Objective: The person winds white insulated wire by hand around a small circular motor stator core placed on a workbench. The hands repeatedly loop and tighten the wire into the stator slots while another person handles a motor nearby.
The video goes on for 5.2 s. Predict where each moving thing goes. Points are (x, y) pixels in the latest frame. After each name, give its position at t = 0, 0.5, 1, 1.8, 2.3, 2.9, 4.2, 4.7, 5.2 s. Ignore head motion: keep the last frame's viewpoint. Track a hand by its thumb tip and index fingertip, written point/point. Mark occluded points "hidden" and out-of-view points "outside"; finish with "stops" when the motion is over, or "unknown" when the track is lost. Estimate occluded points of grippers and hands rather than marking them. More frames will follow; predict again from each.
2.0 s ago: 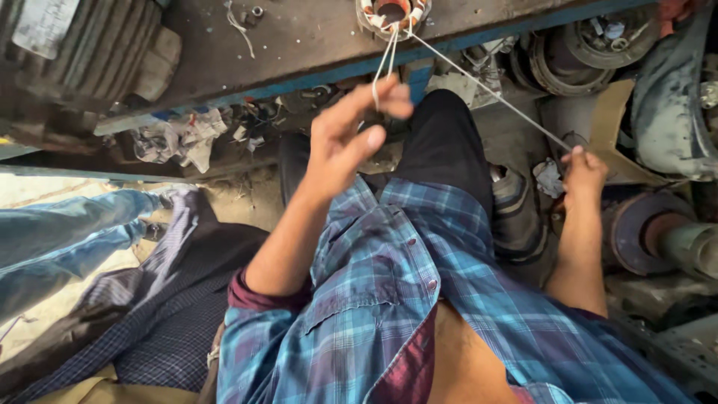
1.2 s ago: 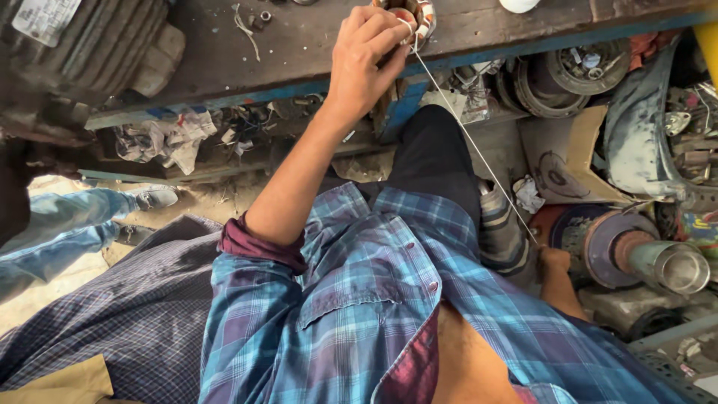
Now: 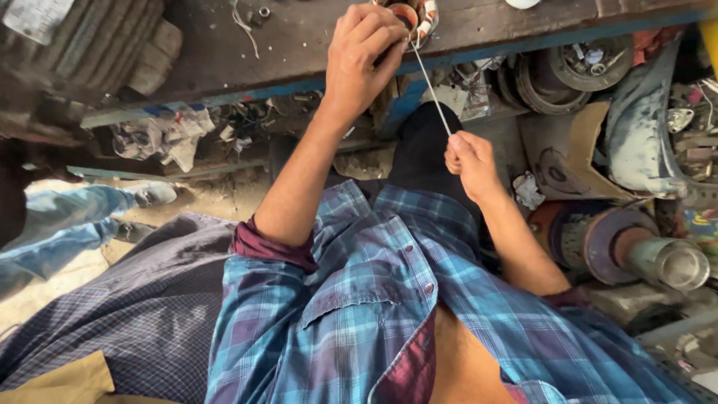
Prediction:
white insulated wire: (435, 101) (426, 103) (430, 97) (427, 90) (427, 103) (436, 95) (473, 129) (364, 164) (412, 155)
small circular motor stator: (406, 17) (410, 18) (415, 17) (404, 12) (417, 23) (422, 21) (406, 23) stops
left hand: (406, 42)/(406, 30) (410, 43)/(410, 31) (413, 49)/(415, 32) (406, 38)/(400, 27) (409, 48)/(407, 35) (416, 41)/(416, 24) (468, 206)/(476, 190) (323, 120)/(344, 137) (398, 149)/(396, 128)
right hand: (453, 135)/(459, 156) (451, 132)/(446, 141) (473, 136)/(467, 156) (478, 91)/(481, 123) (469, 94)/(468, 121) (476, 86)/(469, 113) (494, 87)/(477, 99) (410, 214)/(396, 201) (495, 143)/(490, 145)

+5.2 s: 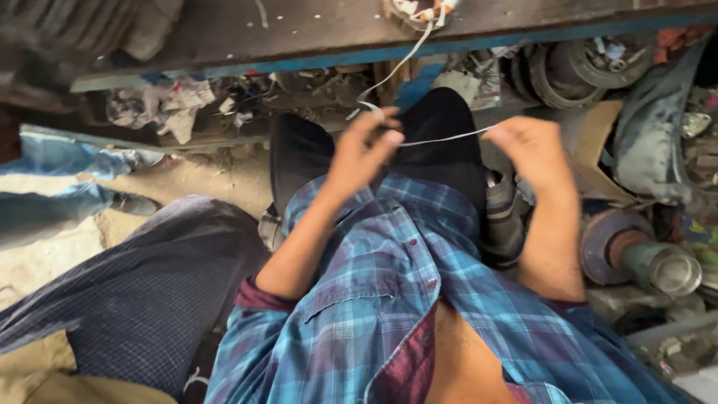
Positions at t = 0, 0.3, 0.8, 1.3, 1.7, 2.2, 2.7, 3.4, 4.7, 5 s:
white insulated wire: (409, 144) (410, 121) (346, 115) (341, 118) (364, 109) (389, 94) (381, 104) (428, 140) (393, 57) (394, 65)
left hand: (395, 137)/(394, 115) (419, 155)/(409, 159) (360, 142)/(341, 127) (396, 152)/(392, 147) (405, 159)/(402, 152) (380, 112)/(372, 107) (400, 163)/(393, 160) (352, 117)/(338, 119) (411, 34)/(424, 10) (410, 29)/(422, 12)
right hand: (494, 135)/(488, 137) (421, 159)/(417, 156) (456, 126)/(449, 121) (401, 152)/(397, 146) (420, 123)/(417, 115) (490, 44)/(494, 37) outside (475, 47)/(481, 40) outside outside

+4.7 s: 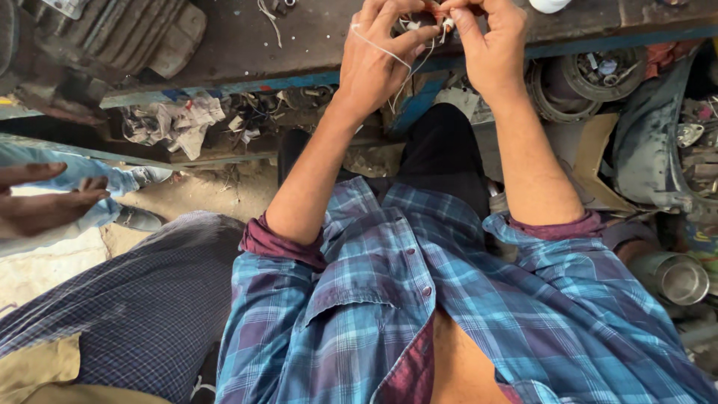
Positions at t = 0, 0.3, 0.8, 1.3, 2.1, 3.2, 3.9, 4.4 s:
white insulated wire: (404, 70) (405, 77) (387, 100) (394, 112) (395, 113) (435, 104) (436, 117) (444, 133)
right hand: (455, 6)/(450, 6) (446, 8)/(447, 11) (439, 12)/(433, 4) (431, 12)/(429, 11) (434, 24)/(428, 23) (439, 22)/(434, 22) outside outside

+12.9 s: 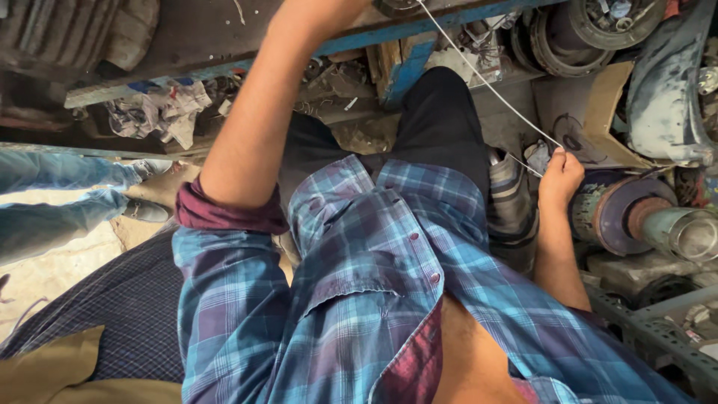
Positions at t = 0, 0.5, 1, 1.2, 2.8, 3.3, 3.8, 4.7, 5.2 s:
white insulated wire: (494, 92) (486, 93) (445, 75) (412, 61) (424, 57) (430, 58) (432, 68) (355, 109) (348, 125)
right hand: (561, 148)/(554, 163) (547, 156)/(542, 168) (468, 101)/(484, 82) (415, 89)/(421, 65) (468, 50)/(461, 86) (483, 44)/(478, 83) (487, 65)/(472, 99) (433, 142)/(424, 115) (534, 124)/(533, 128)

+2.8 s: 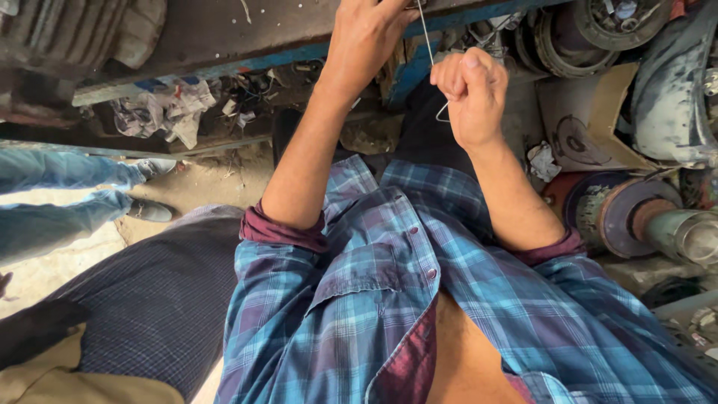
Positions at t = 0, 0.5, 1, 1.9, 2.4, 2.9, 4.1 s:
white insulated wire: (431, 58) (437, 59) (439, 69) (362, 110) (354, 125) (411, 107) (378, 102)
right hand: (475, 52)/(468, 88) (491, 46)/(484, 84) (494, 67)/(479, 100) (438, 143)/(430, 116) (540, 126)/(539, 129) (425, 145)/(430, 141) unknown

